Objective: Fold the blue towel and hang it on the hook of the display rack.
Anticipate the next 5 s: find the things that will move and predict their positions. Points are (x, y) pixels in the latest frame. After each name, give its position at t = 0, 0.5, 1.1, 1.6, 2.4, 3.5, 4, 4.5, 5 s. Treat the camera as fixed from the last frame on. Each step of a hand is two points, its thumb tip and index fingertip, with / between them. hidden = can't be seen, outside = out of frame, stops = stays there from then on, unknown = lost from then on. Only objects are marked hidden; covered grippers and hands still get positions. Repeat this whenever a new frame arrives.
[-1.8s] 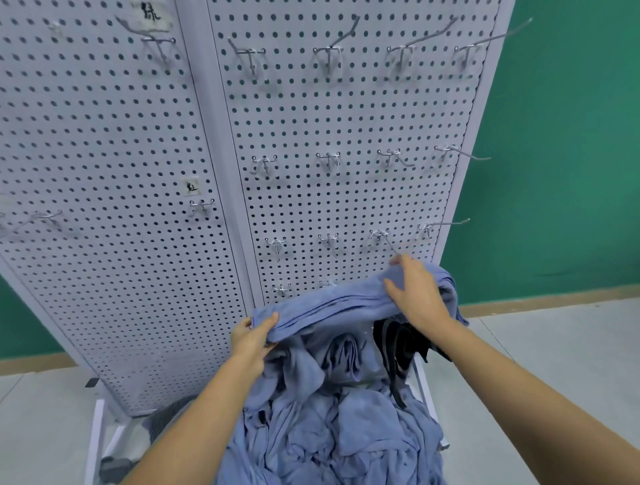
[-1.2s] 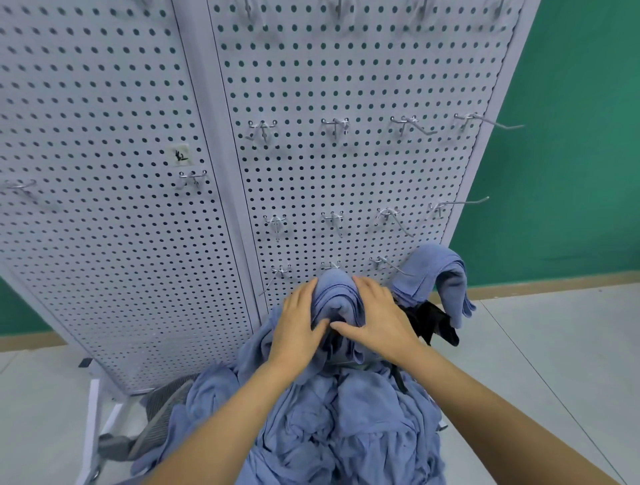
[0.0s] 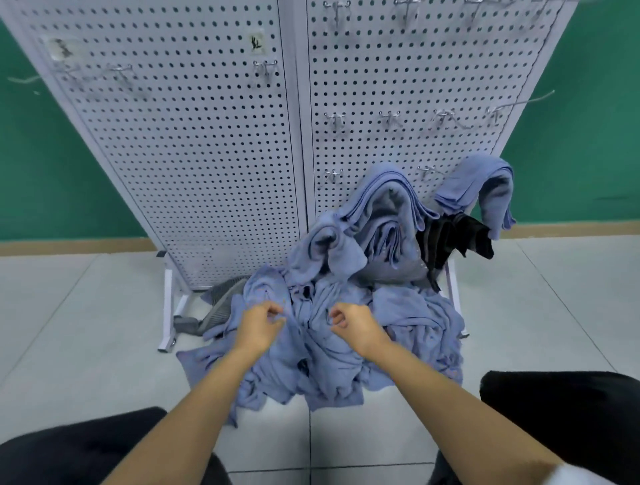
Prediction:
blue towel: (315, 345) (296, 356) (299, 328) (333, 238) (318, 236) (343, 270) (334, 230) (333, 238) (328, 226)
left hand: (282, 316)/(279, 311) (290, 361)/(288, 356) (281, 289)/(276, 283) (276, 236)/(267, 243) (270, 152)/(302, 155) (238, 188)/(252, 208) (211, 118)/(221, 116) (205, 122)/(210, 118) (200, 126)/(201, 122)
right hand: (333, 325)/(333, 318) (309, 355)/(306, 354) (295, 262)/(291, 262) (410, 109)/(413, 107) (331, 209)/(311, 225) (437, 166)/(430, 205) (459, 110)/(461, 121) (468, 101)/(472, 108) (451, 113)/(454, 100)

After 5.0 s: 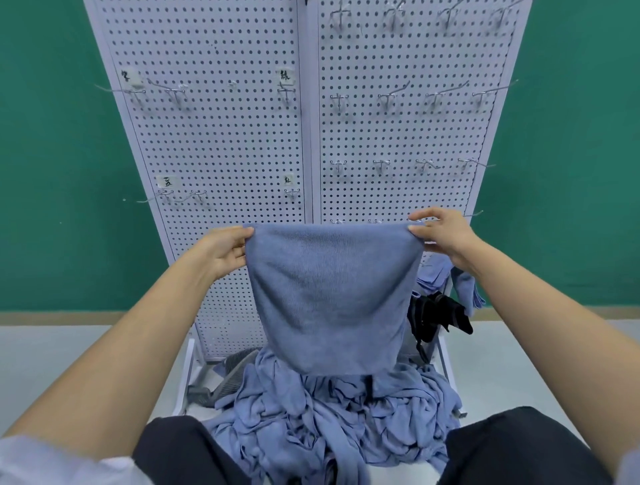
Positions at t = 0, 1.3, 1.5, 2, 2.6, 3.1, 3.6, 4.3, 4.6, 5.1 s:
blue towel: (332, 295) (339, 323) (337, 326) (333, 337) (333, 336) (341, 333) (358, 272) (378, 315) (372, 291) (389, 318)
left hand: (256, 233)/(258, 231) (270, 267)/(274, 268) (310, 269)/(313, 271) (330, 277)/(329, 274) (325, 281)/(326, 278) (337, 291)/(338, 287) (338, 317)/(332, 332) (305, 306)/(307, 309) (285, 289)/(300, 289) (331, 321)/(312, 316)
right hand: (408, 227)/(409, 219) (394, 258)/(390, 258) (354, 274)/(359, 275) (342, 280)/(333, 275) (348, 293)/(360, 291) (345, 291)/(355, 292) (340, 204)/(358, 212) (453, 292)/(452, 294) (466, 288)/(459, 286) (444, 303)/(453, 292)

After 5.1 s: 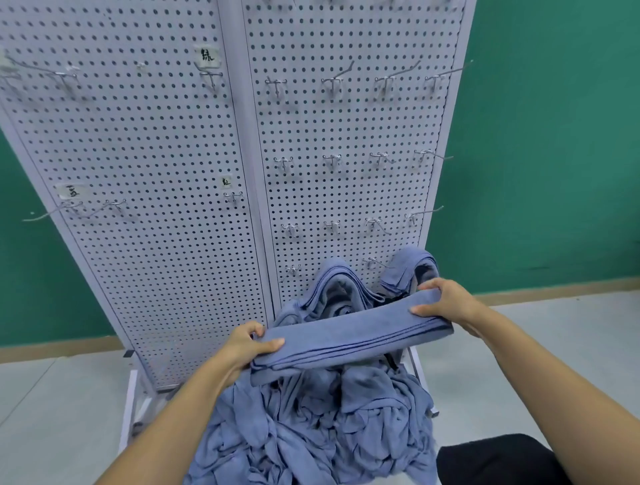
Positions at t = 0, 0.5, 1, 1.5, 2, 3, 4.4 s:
blue towel: (350, 335) (381, 316) (393, 274) (389, 267) (388, 267) (387, 269) (379, 273)
left hand: (285, 344)/(262, 342) (346, 364)/(342, 348) (379, 267)/(384, 268) (369, 258)/(375, 258) (383, 289)/(369, 261) (379, 281)/(372, 252) (266, 438)/(257, 422)
right hand: (408, 312)/(417, 298) (404, 275)/(408, 265) (429, 242)/(434, 229) (414, 276)/(409, 269) (403, 269)/(397, 251) (395, 290)/(394, 284) (279, 415)/(272, 421)

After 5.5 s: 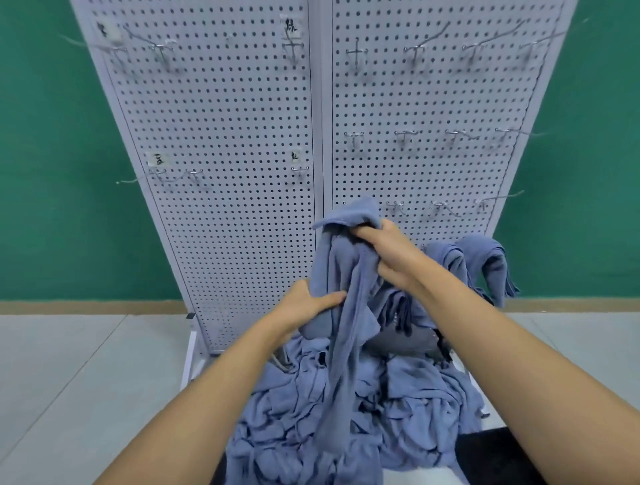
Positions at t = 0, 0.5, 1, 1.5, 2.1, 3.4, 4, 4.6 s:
blue towel: (345, 290) (333, 308) (345, 322) (357, 331) (350, 339) (344, 340) (358, 357) (362, 342)
left hand: (349, 295)/(340, 286) (322, 254)/(330, 256) (293, 262)/(300, 273) (278, 286)/(279, 274) (263, 278)/(263, 281) (303, 271)/(305, 272) (353, 283)/(355, 284) (335, 282)/(348, 283)
right hand: (350, 227)/(342, 226) (346, 284)/(341, 291) (397, 267)/(411, 290) (426, 274)/(423, 267) (427, 273)/(433, 279) (384, 271)/(385, 272) (365, 285)/(349, 281) (357, 292)/(372, 295)

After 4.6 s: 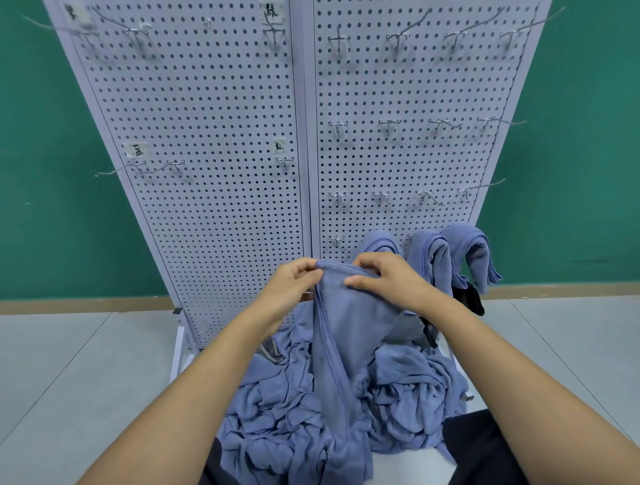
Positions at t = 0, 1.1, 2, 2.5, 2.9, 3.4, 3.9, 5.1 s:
blue towel: (348, 330) (369, 271) (374, 297) (346, 295) (339, 308) (319, 244) (323, 242) (330, 247)
left hand: (321, 272)/(333, 273) (300, 332)/(312, 331) (278, 295)/(308, 310) (259, 301)/(267, 286) (286, 313)/(273, 297) (265, 238)/(257, 236) (295, 253)/(286, 240) (307, 288)/(309, 266)
right hand: (342, 281)/(357, 284) (413, 189)/(414, 211) (436, 234)/(431, 249) (442, 281)/(434, 285) (394, 295)/(405, 282) (375, 231)/(382, 229) (374, 283)/(366, 265) (344, 287)/(349, 261)

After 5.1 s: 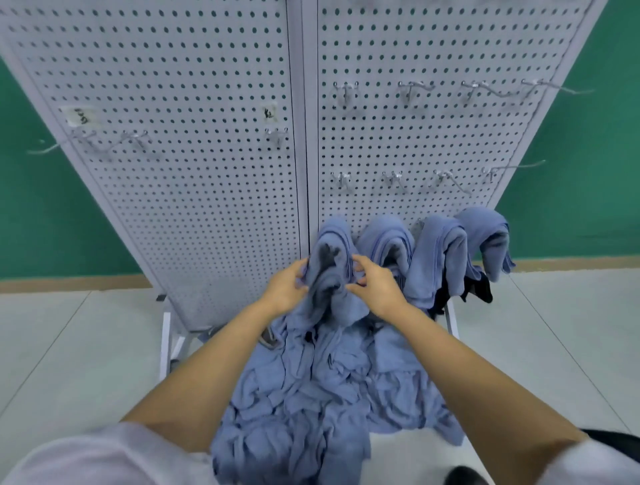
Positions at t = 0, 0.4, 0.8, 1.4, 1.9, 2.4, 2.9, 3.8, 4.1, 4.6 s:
blue towel: hidden (326, 441) (319, 419) (316, 409) (323, 361) (377, 347) (388, 324) (362, 350) (358, 340) (352, 355)
left hand: (306, 286)/(307, 259) (288, 403)/(293, 395) (295, 412)/(287, 404) (286, 369)/(285, 381) (309, 282)/(318, 291) (306, 303)/(300, 323) (286, 277)/(282, 311) (264, 280)/(264, 275) (253, 277)/(262, 279) (249, 269)/(249, 267)
right hand: (347, 286)/(353, 254) (345, 410)/(345, 394) (340, 404)/(340, 388) (339, 368)/(350, 374) (329, 335)/(328, 303) (387, 227)/(375, 241) (431, 226)/(413, 235) (443, 259)/(430, 263) (447, 264)/(439, 265) (444, 264)/(445, 259)

